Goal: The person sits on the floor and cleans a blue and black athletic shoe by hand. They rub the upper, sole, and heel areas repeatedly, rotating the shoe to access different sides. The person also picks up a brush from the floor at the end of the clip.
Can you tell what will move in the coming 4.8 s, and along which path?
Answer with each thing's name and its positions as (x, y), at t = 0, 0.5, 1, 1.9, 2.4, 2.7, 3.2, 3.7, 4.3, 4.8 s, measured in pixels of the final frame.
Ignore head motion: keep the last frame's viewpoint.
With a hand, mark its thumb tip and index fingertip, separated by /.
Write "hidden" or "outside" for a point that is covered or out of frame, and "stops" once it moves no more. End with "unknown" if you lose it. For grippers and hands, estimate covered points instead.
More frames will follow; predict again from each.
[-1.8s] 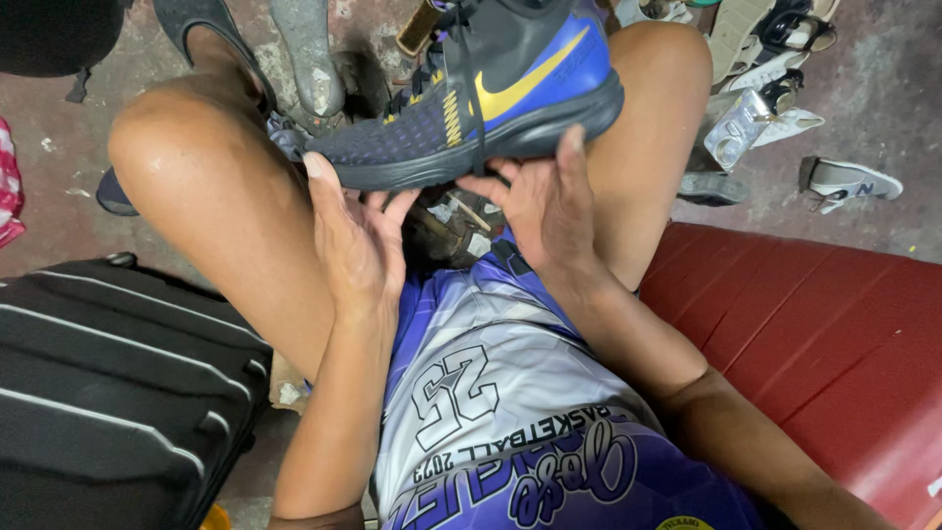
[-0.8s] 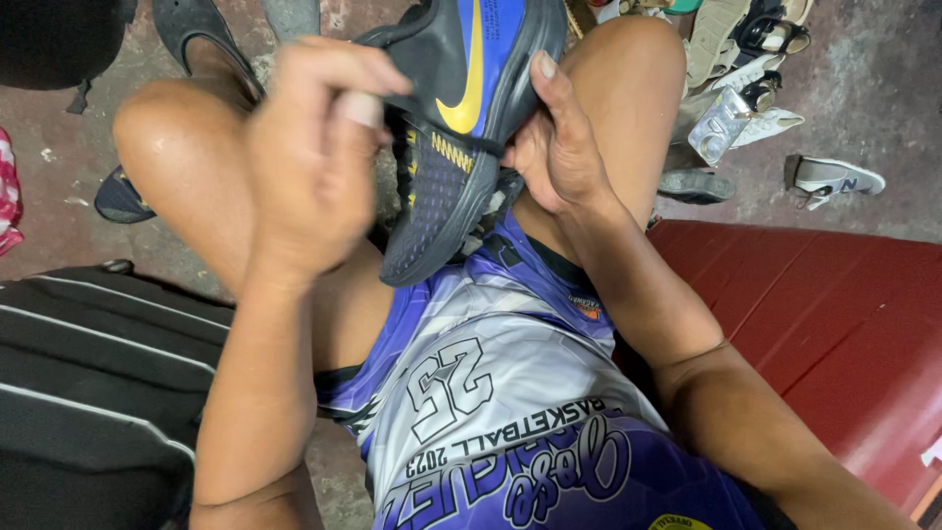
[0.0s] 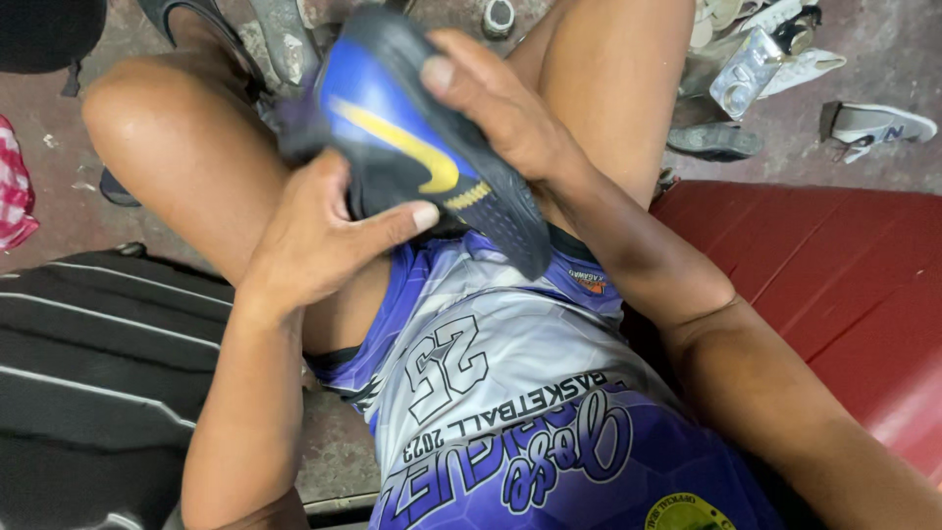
blue and black athletic shoe with yellow swoosh: (417, 147) (406, 164) (314, 149) (305, 119) (300, 115) (401, 164) (372, 190) (327, 203) (356, 198) (345, 194)
left hand: (426, 215)/(413, 183) (421, 164)/(427, 145) (180, 108)/(231, 146) (219, 37)/(230, 68) (189, 32)/(229, 56) (344, 177)/(350, 150) (386, 216)/(386, 191) (366, 247)/(356, 222) (383, 269)/(383, 221) (383, 247)/(377, 212)
right hand: (430, 66)/(397, 61) (438, 125)/(394, 107) (352, 204)/(363, 95) (302, 183)/(337, 66) (317, 181)/(351, 72) (431, 48)/(356, 53) (414, 137)/(389, 114) (424, 219)/(414, 166) (442, 190)/(419, 143) (402, 195)/(364, 148)

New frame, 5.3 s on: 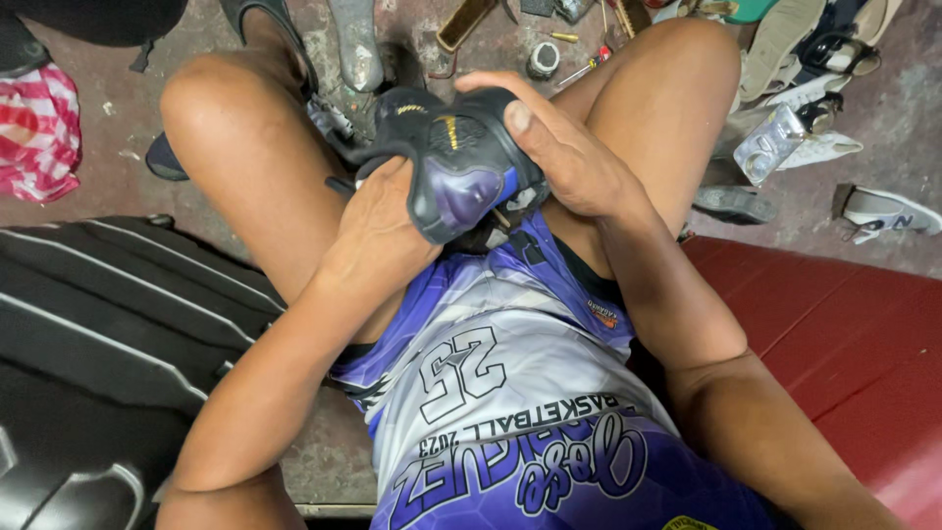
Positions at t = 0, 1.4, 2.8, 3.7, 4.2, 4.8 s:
blue and black athletic shoe with yellow swoosh: (453, 155) (455, 109) (470, 145) outside outside outside
left hand: (454, 199)/(458, 183) (505, 287)/(471, 269) (310, 56)/outside outside outside (236, 62)/(185, 27)
right hand: (512, 110)/(462, 86) (572, 140)/(507, 102) (532, 160)/(469, 211) outside unknown

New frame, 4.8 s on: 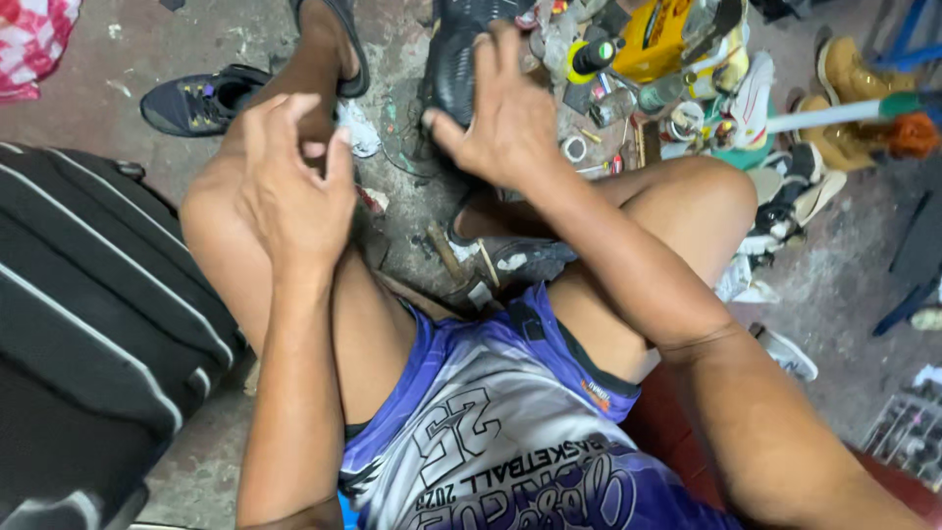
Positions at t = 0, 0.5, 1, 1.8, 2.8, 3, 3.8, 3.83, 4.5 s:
blue and black athletic shoe with yellow swoosh: (468, 52) (464, 106) (459, 144) (498, 118) (428, 116) (415, 128) (454, 133) stops
wooden-handled hammer: (447, 256) (447, 256) (447, 256) hidden hidden hidden (546, 259) (553, 258) (526, 226)
left hand: (343, 131)/(311, 92) (448, 151)/(418, 128) (468, 171)/(431, 121) (507, 193)/(477, 136) (462, 180)/(389, 128) (439, 203)/(378, 145) (468, 207)/(418, 153) stops
right hand: (436, 112)/(494, 36) (452, 239)/(450, 149) (713, 249)/(731, 226) (582, 206)/(589, 189) (525, 283)/(532, 262) (514, 308)/(521, 287) (556, 221)/(562, 221) (567, 215)/(572, 213) (523, 183)/(530, 176)

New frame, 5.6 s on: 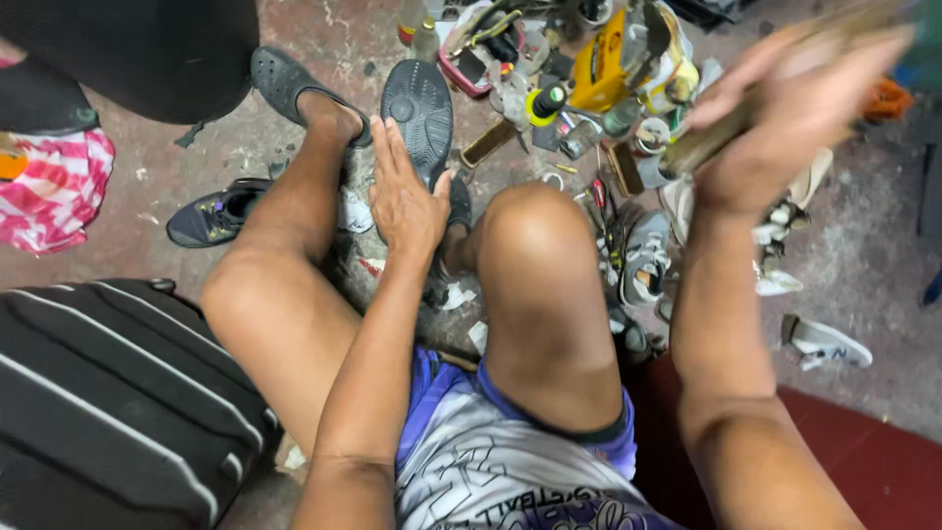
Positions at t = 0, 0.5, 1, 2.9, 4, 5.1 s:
blue and black athletic shoe with yellow swoosh: (415, 130) (415, 99) (432, 94) (426, 122) (424, 102) (426, 122)
wooden-handled hammer: (780, 88) outside outside hidden hidden (452, 12)
left hand: (449, 175)/(382, 121) (456, 151)/(373, 96) (461, 149)/(390, 119) (471, 135)/(380, 110) (467, 142)/(382, 87) (466, 147)/(381, 99)
right hand: (830, 68)/(761, 72) outside outside outside outside (449, 13)/(470, 9)

